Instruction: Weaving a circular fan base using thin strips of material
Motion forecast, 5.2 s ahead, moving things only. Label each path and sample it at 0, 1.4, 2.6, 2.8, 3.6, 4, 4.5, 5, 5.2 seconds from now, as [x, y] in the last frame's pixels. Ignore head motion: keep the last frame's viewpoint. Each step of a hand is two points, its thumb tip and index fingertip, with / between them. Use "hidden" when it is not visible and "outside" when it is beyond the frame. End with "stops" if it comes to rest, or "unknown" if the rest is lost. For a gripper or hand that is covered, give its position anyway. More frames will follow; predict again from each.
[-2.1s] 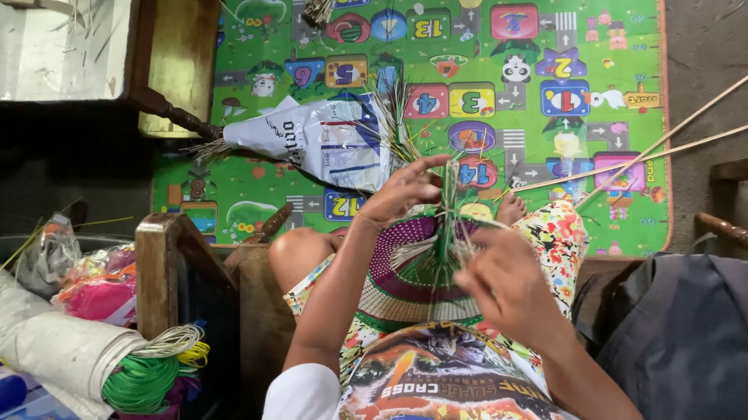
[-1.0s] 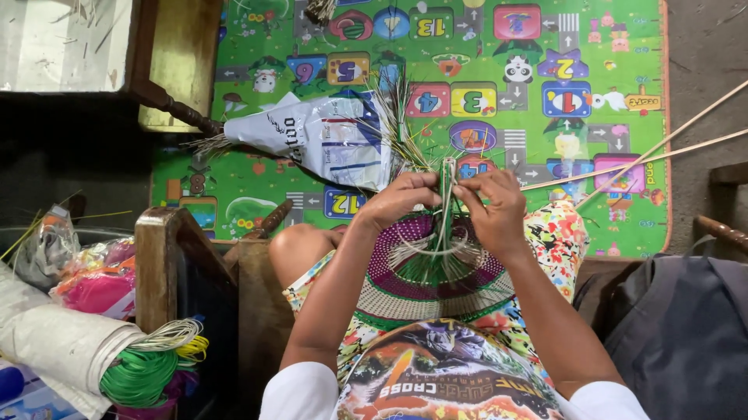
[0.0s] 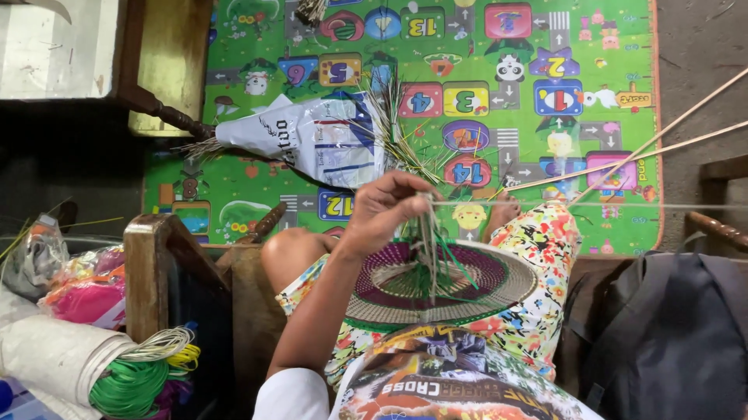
round woven fan with purple, green and beige rings and a braided handle: [438, 278] [431, 265] [394, 250] [421, 268] [439, 287] [428, 279] [430, 270] stops
left hand: [430, 202]/[433, 183] [412, 185]/[441, 169] [449, 189]/[447, 144] [455, 194]/[448, 162] [465, 226]/[445, 190] [419, 198]/[437, 178] [368, 160]/[317, 122] [436, 194]/[446, 176] [432, 99]/[438, 96]
right hand: [692, 220]/[699, 184] [455, 209]/[454, 207] [456, 178]/[458, 171] [465, 184]/[466, 175] [464, 201]/[464, 191] [451, 186]/[450, 184] [455, 177]/[456, 175] stops

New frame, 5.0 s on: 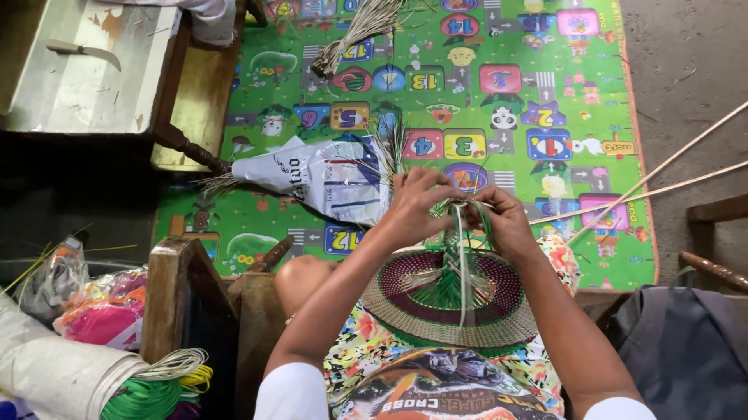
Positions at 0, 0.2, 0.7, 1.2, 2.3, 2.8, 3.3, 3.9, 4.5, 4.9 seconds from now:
left hand: [453, 218]/[462, 201] [451, 136]/[456, 133] [450, 211]/[452, 191] [456, 202]/[449, 208] [450, 201]/[437, 204] [419, 206]/[408, 207] [439, 207]/[422, 204] [476, 174]/[467, 157] [458, 208]/[464, 198] [462, 204]/[458, 200]
right hand: [469, 203]/[470, 201] [465, 203]/[466, 201] [464, 199]/[465, 199] [522, 193]/[517, 175] [475, 187]/[473, 191] unknown

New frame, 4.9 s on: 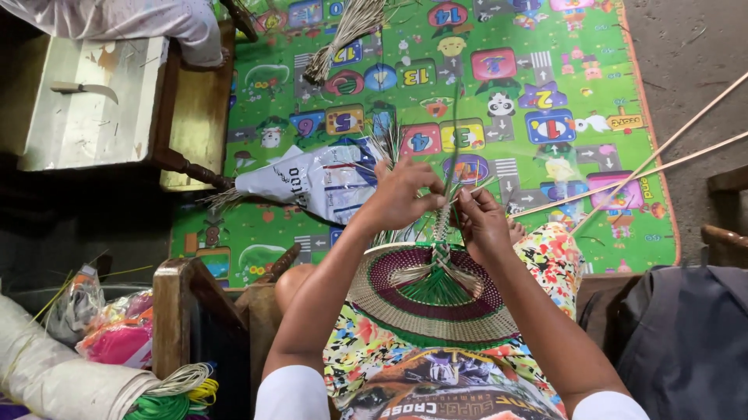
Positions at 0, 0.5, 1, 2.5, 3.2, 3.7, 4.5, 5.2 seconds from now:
round woven fan with purple, green and beige rings and a braided handle: [438, 286] [437, 286] [439, 288] [443, 291] [448, 299] [444, 307] [426, 314] [423, 311]
left hand: [444, 201]/[441, 197] [420, 173]/[419, 158] [448, 204]/[448, 195] [454, 197]/[440, 207] [446, 221]/[442, 222] [438, 215]/[426, 232] [410, 226]/[399, 228] [459, 227]/[455, 218]
right hand: [464, 192]/[462, 198] [464, 191]/[462, 197] [464, 190]/[462, 199] [449, 191]/[450, 203] [455, 239]/[453, 237] [474, 191]/[462, 191] [442, 257]/[444, 231] [445, 255]/[444, 237]

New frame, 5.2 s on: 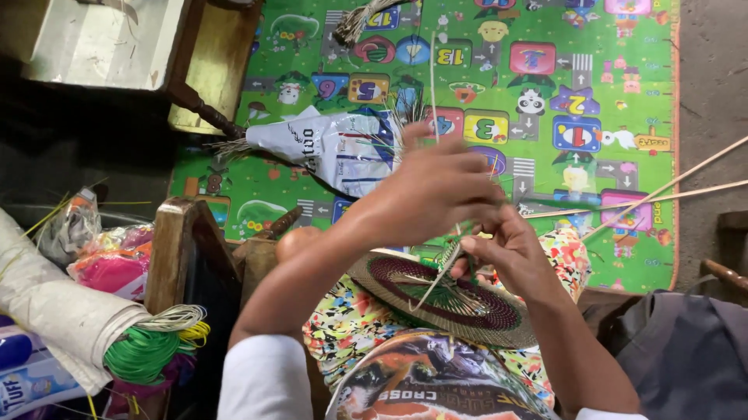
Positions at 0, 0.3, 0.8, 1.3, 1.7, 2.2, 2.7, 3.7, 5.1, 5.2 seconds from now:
round woven fan with purple, green and beige rings and a braided handle: [437, 293] [439, 292] [442, 293] [443, 290] [448, 290] [450, 283] [445, 259] [447, 255] [452, 259] [452, 261]
left hand: [496, 213]/[494, 203] [547, 227]/[550, 217] [349, 216]/[333, 213] [385, 217]/[387, 215] [380, 231]/[390, 233] [423, 245]/[423, 237] [407, 239]/[414, 230] [440, 239]/[435, 218] [451, 242]/[452, 222] [462, 242]/[457, 222]
right hand: [466, 242]/[468, 223] [482, 234]/[463, 227] [494, 228]/[493, 233] [502, 225]/[499, 229] [496, 221]/[496, 225] [495, 211]/[492, 217] [460, 205]/[460, 210] [481, 232]/[477, 239] [475, 231]/[475, 234] [475, 229]/[474, 233]

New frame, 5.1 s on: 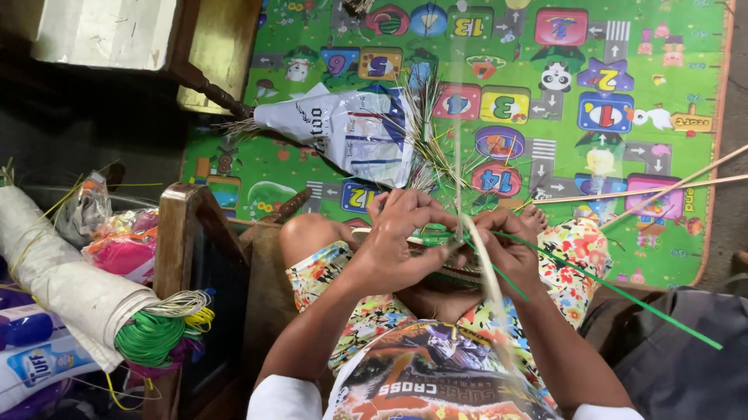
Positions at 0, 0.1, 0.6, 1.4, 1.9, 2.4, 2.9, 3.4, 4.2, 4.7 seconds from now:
left hand: [449, 246]/[452, 225] [460, 247]/[456, 225] [459, 236]/[459, 234] [453, 235]/[442, 237] [462, 250]/[448, 234] [459, 238]/[441, 252] [453, 238]/[441, 246] [464, 249]/[444, 250] [436, 185]/[426, 186] [428, 196]/[407, 206]
right hand: [478, 230]/[479, 233] [478, 228]/[478, 232] [479, 228]/[478, 231] [472, 231]/[471, 233] [476, 224]/[468, 225] [465, 236]/[460, 240] [462, 232]/[458, 238] [465, 240]/[465, 236] [499, 324]/[473, 300] [634, 238]/[657, 225]

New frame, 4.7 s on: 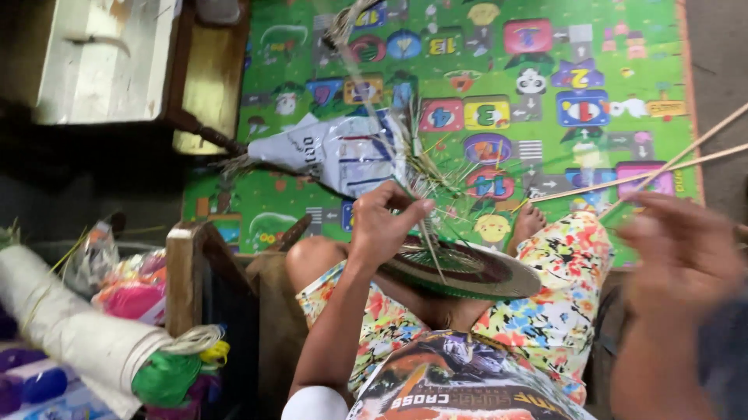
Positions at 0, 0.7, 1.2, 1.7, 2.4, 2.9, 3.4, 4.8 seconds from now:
round woven fan with purple, green and beige rings and a braided handle: [450, 264] [414, 269] [413, 273] [417, 279] [414, 275] [427, 289] [431, 273] [434, 269]
left hand: [429, 201]/[410, 213] [408, 219]/[406, 230] [403, 238]/[399, 240] [425, 230]/[417, 233] [387, 265]/[386, 274] [465, 252]/[449, 256] [415, 244]/[424, 240] [432, 246]/[430, 242]
right hand: [630, 215]/[649, 200] [430, 249]/[427, 233] [437, 251]/[431, 243] [435, 256]/[427, 257] [433, 269]/[431, 263] [441, 277]/[434, 257] [450, 252]/[453, 261] [449, 245]/[451, 254]

